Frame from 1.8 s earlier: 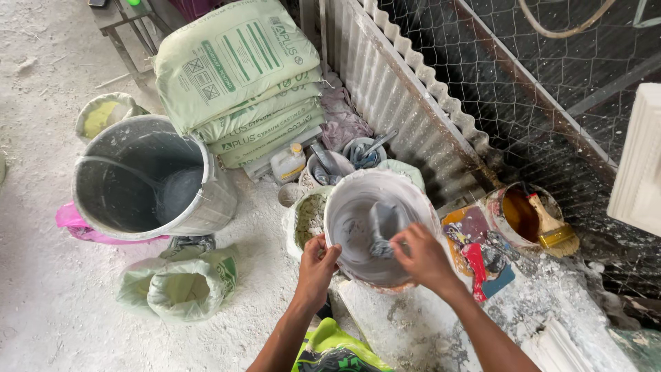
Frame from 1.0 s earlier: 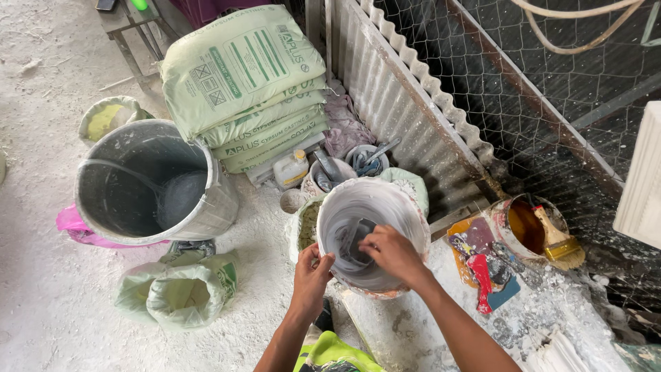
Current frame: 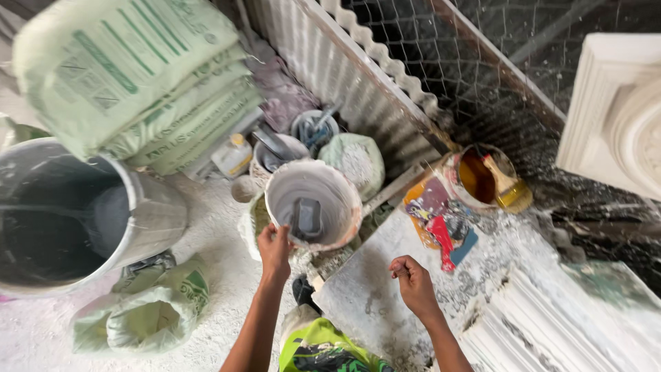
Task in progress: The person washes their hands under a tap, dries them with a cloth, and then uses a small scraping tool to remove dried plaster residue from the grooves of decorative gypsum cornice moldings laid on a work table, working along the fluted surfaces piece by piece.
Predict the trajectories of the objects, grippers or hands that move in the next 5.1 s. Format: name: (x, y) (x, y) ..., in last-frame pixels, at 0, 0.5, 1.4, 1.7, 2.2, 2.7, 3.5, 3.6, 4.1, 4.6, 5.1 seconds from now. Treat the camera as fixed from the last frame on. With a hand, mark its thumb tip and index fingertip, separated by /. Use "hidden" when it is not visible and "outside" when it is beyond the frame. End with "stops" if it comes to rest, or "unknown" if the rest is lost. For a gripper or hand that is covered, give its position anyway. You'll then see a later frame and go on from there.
white plastic bucket: (313, 205) (360, 155) (366, 164) stops
grey rectangular scraper pad: (307, 216) (353, 171) (362, 167) (362, 167) (362, 167) (362, 167) (362, 167) (362, 167) (362, 167) (362, 167) hidden
green sack of plaster debris: (258, 227) (258, 227) (281, 223) (283, 221) (286, 227) stops
metal putty knife: (454, 223) (454, 223) (454, 223) (425, 207) (351, 262) (350, 270) (361, 289) (349, 290) (339, 299) (284, 363) outside
left hand: (286, 223)/(285, 226) (340, 155)/(339, 160) (324, 203)/(315, 202) (311, 229)/(304, 225) (339, 258)/(331, 237) (338, 265)/(333, 251) (372, 287)/(372, 284) (361, 297)/(356, 293) (335, 318)/(331, 310) outside outside
right hand: (395, 264)/(392, 269) (414, 286)/(410, 288) (410, 223)/(410, 205) (423, 213)/(432, 197) (345, 265)/(355, 256) (345, 275)/(349, 265) (380, 307)/(379, 302) (368, 324)/(365, 316) (414, 335)/(408, 322) (378, 350)/(372, 340) (350, 371)/(341, 363)

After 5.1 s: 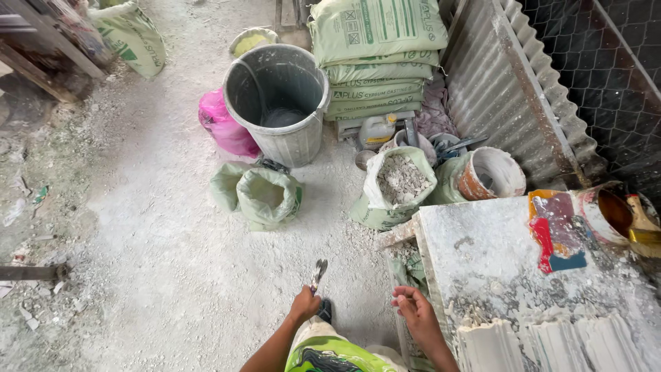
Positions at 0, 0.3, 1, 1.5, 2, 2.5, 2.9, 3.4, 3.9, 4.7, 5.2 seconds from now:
metal putty knife: (317, 276) (347, 279) (410, 309) (416, 302) (376, 310) (354, 311) (378, 315) (394, 322) (418, 289) (436, 331) (445, 332)
left hand: (318, 293)/(310, 290) (351, 295)/(343, 291) (407, 316)/(403, 322) (420, 304)/(414, 316) (375, 322)/(370, 320) (355, 327)/(347, 315) (381, 335)/(369, 319) (396, 337)/(384, 318) (410, 308)/(407, 284) (405, 333)/(423, 320) (424, 342)/(429, 330)
right hand: (401, 298)/(394, 291) (429, 324)/(421, 316) outside outside outside outside/(432, 365) outside outside outside (456, 361)/(475, 347) (458, 362)/(473, 347)

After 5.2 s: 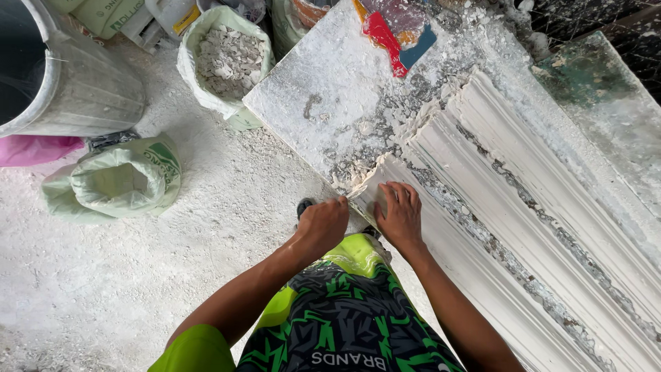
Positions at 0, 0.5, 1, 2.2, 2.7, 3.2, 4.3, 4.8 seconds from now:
left hand: (338, 218)/(338, 204) (335, 212)/(336, 200) (337, 209)/(335, 204) (336, 212)/(331, 207) (338, 215)/(333, 208) (336, 214)/(332, 208) (339, 201)/(340, 196) (347, 203)/(346, 198)
right hand: (376, 206)/(382, 186) (377, 206)/(381, 183) (374, 206)/(376, 185) (366, 175)/(364, 156) (351, 172)/(352, 160) (369, 173)/(367, 168) (371, 189)/(374, 184) (377, 182)/(382, 172)

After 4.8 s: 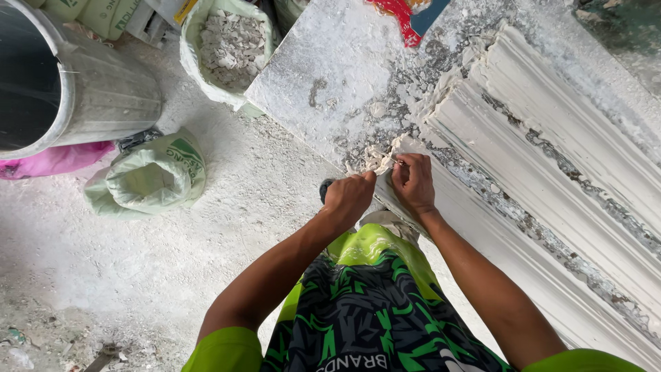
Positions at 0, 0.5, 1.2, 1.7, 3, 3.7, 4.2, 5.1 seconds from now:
metal putty knife: (378, 172) (378, 169) (382, 165) (377, 170) (377, 149) (379, 150) (380, 151) (380, 164)
left hand: (365, 188)/(364, 183) (362, 184)/(360, 179) (367, 180)/(365, 176) (360, 186)/(360, 177) (366, 162)/(363, 159) (368, 161)/(365, 160) (368, 165)/(365, 163) (365, 180)/(365, 172)
right hand: (396, 164)/(400, 153) (397, 161)/(401, 157) (395, 160)/(399, 156) (394, 158)/(397, 154) (393, 148)/(397, 146) (394, 147)/(398, 143) (393, 149)/(397, 148) (396, 156)/(402, 156)

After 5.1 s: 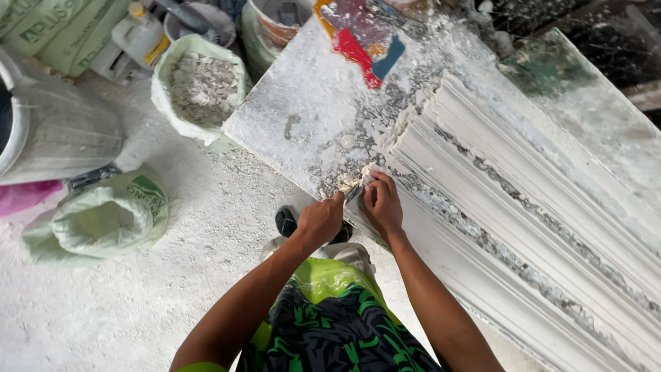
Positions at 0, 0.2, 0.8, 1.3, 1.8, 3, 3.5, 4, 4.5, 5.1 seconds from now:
left hand: (338, 207)/(337, 200) (336, 213)/(336, 203) (341, 213)/(341, 204) (338, 204)/(336, 201) (331, 217)/(329, 209) (342, 223)/(339, 206) (338, 211)/(333, 202) (334, 211)/(332, 206) (355, 208)/(344, 201) (340, 216)/(339, 204)
right hand: (366, 184)/(370, 183) (366, 185)/(370, 183) (368, 186)/(369, 186) (367, 186)/(369, 185) (364, 200)/(367, 200) (368, 190)/(369, 190) (361, 193)/(369, 195) (362, 203)/(367, 204) (364, 199)/(367, 198) (363, 196)/(366, 196)

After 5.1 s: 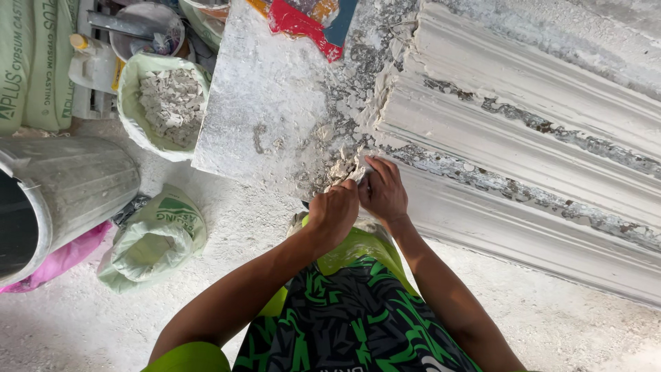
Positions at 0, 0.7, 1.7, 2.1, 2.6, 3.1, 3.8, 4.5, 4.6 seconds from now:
metal putty knife: (358, 178) (346, 189) (355, 151) (316, 190) (307, 202) (309, 208) (321, 188) (331, 165) (317, 168)
left hand: (346, 205)/(341, 193) (365, 174)/(358, 169) (356, 158)/(352, 161) (310, 211)/(310, 191) (291, 227)/(302, 209) (296, 234)/(303, 212) (309, 210)/(319, 192) (320, 181)/(330, 166) (317, 181)/(327, 166)

